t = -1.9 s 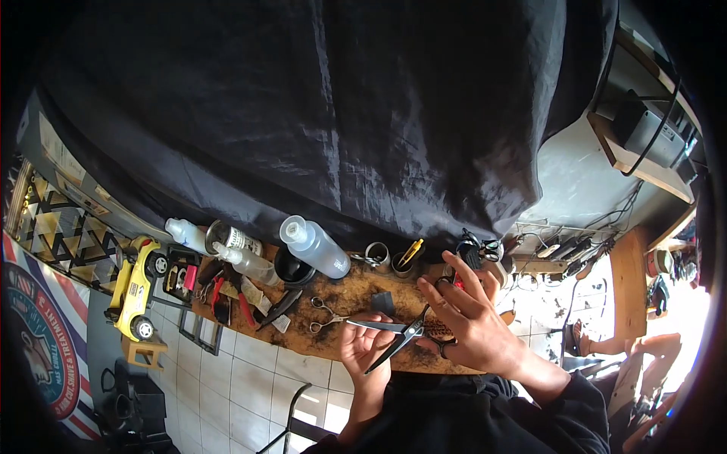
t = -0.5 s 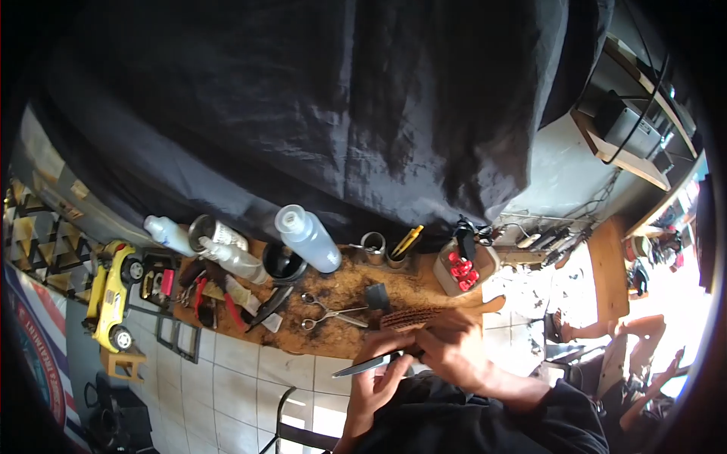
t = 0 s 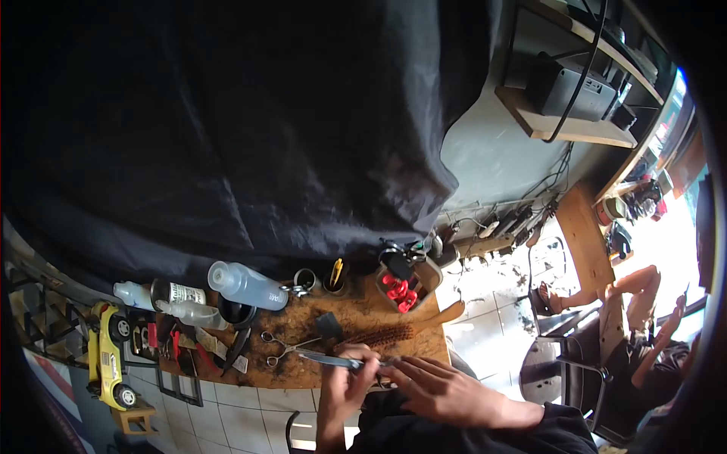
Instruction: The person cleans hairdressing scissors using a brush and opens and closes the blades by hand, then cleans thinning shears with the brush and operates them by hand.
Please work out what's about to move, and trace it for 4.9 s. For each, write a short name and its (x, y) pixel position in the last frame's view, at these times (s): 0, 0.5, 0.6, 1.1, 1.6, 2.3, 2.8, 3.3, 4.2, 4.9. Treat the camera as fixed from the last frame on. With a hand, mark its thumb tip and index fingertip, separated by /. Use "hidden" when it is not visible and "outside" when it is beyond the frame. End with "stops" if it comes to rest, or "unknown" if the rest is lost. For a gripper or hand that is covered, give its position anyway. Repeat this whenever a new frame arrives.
black-handled hairdressing scissors: (358, 364) (473, 315) (489, 284) (454, 224) (426, 231) (401, 254) (399, 255) (405, 244) (392, 264) (388, 266)
left hand: (370, 362)/(369, 353) (449, 313)/(451, 313) (455, 302)/(446, 303) (426, 250)/(379, 227) (428, 264)/(401, 223) (425, 259)/(384, 223) (416, 272)/(381, 240) (418, 273)/(384, 246) (417, 276)/(378, 240) (408, 277)/(374, 254)
right hand: (405, 403)/(393, 372) (481, 324)/(477, 310) (497, 289)/(493, 275) (451, 222)/(445, 211) (425, 233)/(419, 222) (426, 260)/(405, 241) (420, 270)/(404, 228) (407, 253)/(407, 228) (417, 269)/(392, 248) (412, 272)/(387, 246)

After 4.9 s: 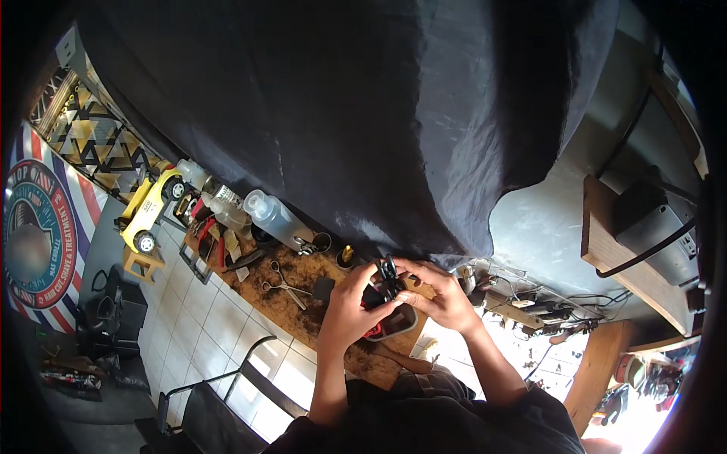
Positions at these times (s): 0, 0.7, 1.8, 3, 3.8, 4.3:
silver thinning shears: (284, 286) (284, 286) (284, 286) (287, 288) (276, 272) (264, 286)
wooden brush: (384, 352) (384, 352) (363, 343) (322, 306) (315, 304) (262, 343)
left hand: (397, 299)/(381, 260) (399, 298)/(383, 259) (337, 329)/(323, 312) (281, 288)/(284, 283) (273, 279)/(280, 271) (261, 280)/(281, 277)
right hand: (401, 297)/(397, 261) (404, 305)/(397, 266) (386, 366)/(386, 353) (324, 349)/(331, 340) (319, 340)/(330, 329) (282, 366)/(287, 341)

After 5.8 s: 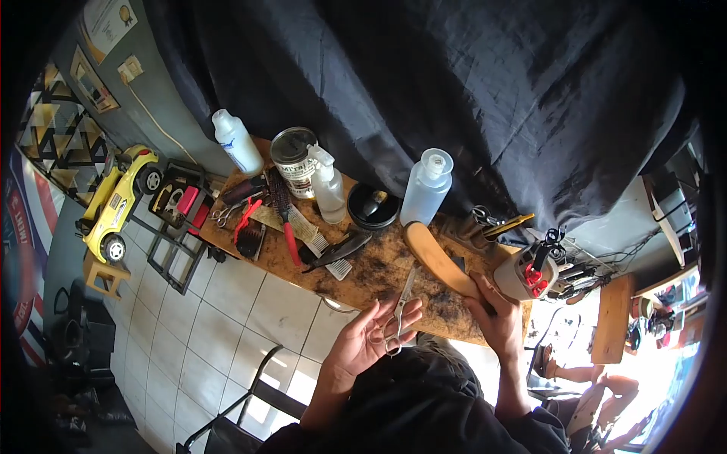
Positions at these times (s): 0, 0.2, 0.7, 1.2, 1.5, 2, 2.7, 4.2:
silver thinning shears: (400, 309) (400, 301) (405, 291) (407, 325) (410, 321) (430, 332) (525, 395) (511, 356)
wooden brush: (445, 268) (407, 352) (419, 348) (439, 313) (450, 297) (455, 325) (550, 354) (523, 324)
left hand: (369, 299)/(403, 293) (371, 299)/(402, 292) (379, 293)/(402, 282) (393, 306)/(408, 296) (397, 316)/(404, 315) (421, 326)/(437, 314) (506, 390)/(512, 372) (492, 351)/(501, 342)
right hand: (462, 308)/(471, 280) (444, 357)/(441, 331) (449, 360)/(453, 331) (462, 333)/(472, 305) (466, 325)/(484, 300) (474, 350)/(489, 325) (560, 377)/(565, 355) (543, 345)/(550, 320)

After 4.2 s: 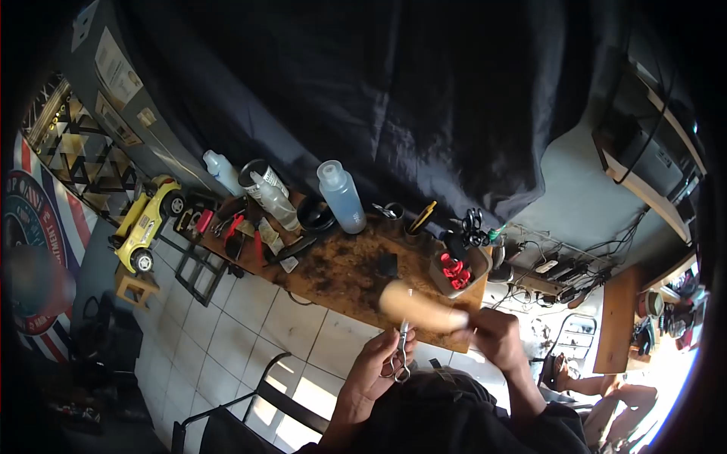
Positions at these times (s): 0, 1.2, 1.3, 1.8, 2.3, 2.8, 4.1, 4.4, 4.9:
silver thinning shears: (402, 340) (417, 300) (405, 302) (418, 300) (419, 307) (419, 292) (418, 292) (420, 287) (421, 285)
wooden brush: (427, 312) (447, 222) (444, 255) (463, 224) (434, 263) (423, 307) (445, 246) (430, 317) (435, 317)
left hand: (390, 336)/(409, 330) (408, 291)/(427, 286) (399, 290)/(418, 284) (407, 300)/(426, 288) (409, 299)/(417, 282) (408, 300)/(423, 290) (378, 285)/(421, 263) (385, 283)/(424, 268) (386, 281)/(426, 264)
right hand: (456, 338)/(464, 312) (473, 259)/(481, 225) (471, 282)/(470, 248) (484, 262)/(491, 230) (471, 285)/(472, 253) (461, 317)/(454, 283) (476, 279)/(479, 248) (469, 317)/(462, 289) (476, 318)/(465, 291)

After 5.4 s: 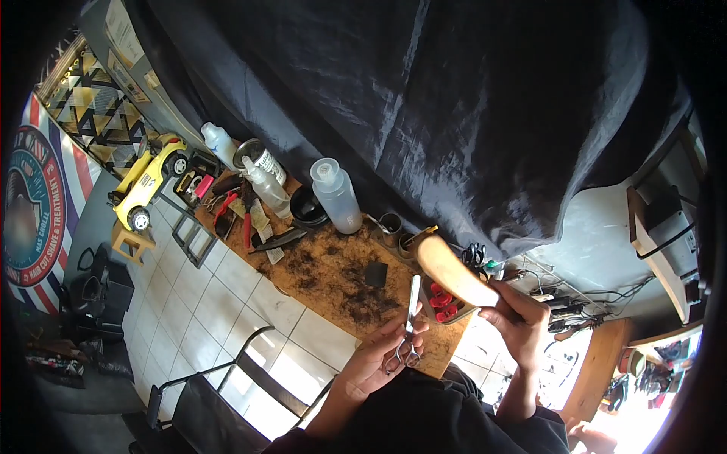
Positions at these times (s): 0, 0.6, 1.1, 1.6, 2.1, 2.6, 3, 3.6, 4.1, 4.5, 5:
silver thinning shears: (409, 329) (401, 343) (370, 318) (391, 329) (400, 348) (376, 331) (384, 333) (370, 327) (379, 304) (372, 313) (377, 318)
wooden brush: (458, 276) (470, 265) (422, 339) (406, 360) (412, 322) (427, 319) (484, 331) (451, 331) (398, 314) (391, 341) (404, 310)
left hand: (396, 332)/(415, 311) (393, 333)/(415, 324) (378, 326)/(394, 317) (374, 329)/(400, 317) (385, 335)/(400, 321) (366, 330)/(377, 307) (355, 347)/(362, 321) (373, 337)/(367, 308) (369, 342)/(368, 315) (368, 346)/(367, 310) (377, 349)/(373, 301)
right hand: (479, 317)/(496, 283) (487, 308)/(503, 276) (456, 353)/(458, 321) (446, 365)/(443, 336) (417, 357)/(434, 334) (403, 360)/(411, 337) (422, 356)/(424, 359) (411, 369)/(414, 359) (431, 348)/(430, 311) (427, 354)/(423, 318) (435, 341)/(436, 303)

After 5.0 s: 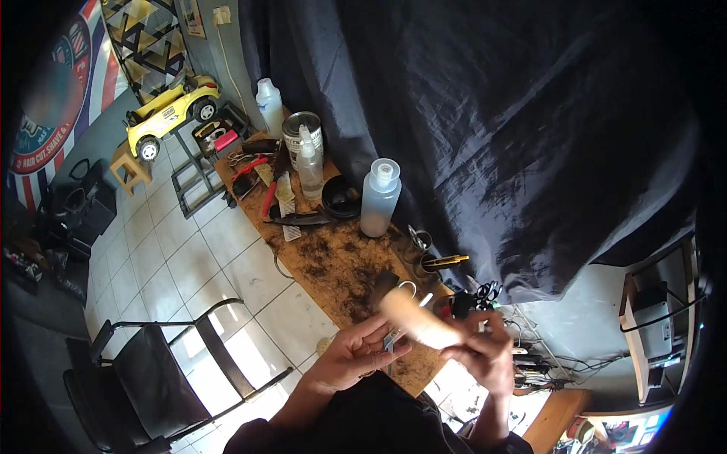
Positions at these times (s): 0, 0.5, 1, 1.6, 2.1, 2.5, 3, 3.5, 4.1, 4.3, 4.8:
silver thinning shears: (398, 325) (377, 310) (377, 327) (375, 317) (367, 360) (369, 374) (371, 337) (401, 316) (352, 307) (321, 298) (293, 291)
wooden brush: (424, 323) (403, 361) (407, 334) (393, 383) (406, 347) (387, 347) (395, 329) (391, 317) (395, 277) (355, 317) (322, 333)
left hand: (391, 354)/(398, 307) (324, 296)/(377, 291) (325, 295)/(385, 303) (327, 294)/(379, 295) (340, 299)/(385, 300) (341, 313)/(376, 303) (363, 308)/(383, 299) (377, 305)/(411, 301) (344, 297)/(361, 295) (316, 289)/(333, 289) (281, 290)/(299, 287)
right hand: (444, 359)/(455, 324) (434, 384)/(431, 352) (434, 365)/(436, 332) (428, 397)/(418, 369) (430, 378)/(432, 345) (405, 379)/(412, 348) (381, 375)/(399, 356) (392, 362)/(409, 333) (397, 322)/(417, 294) (373, 351)/(384, 321) (344, 363)/(350, 332)

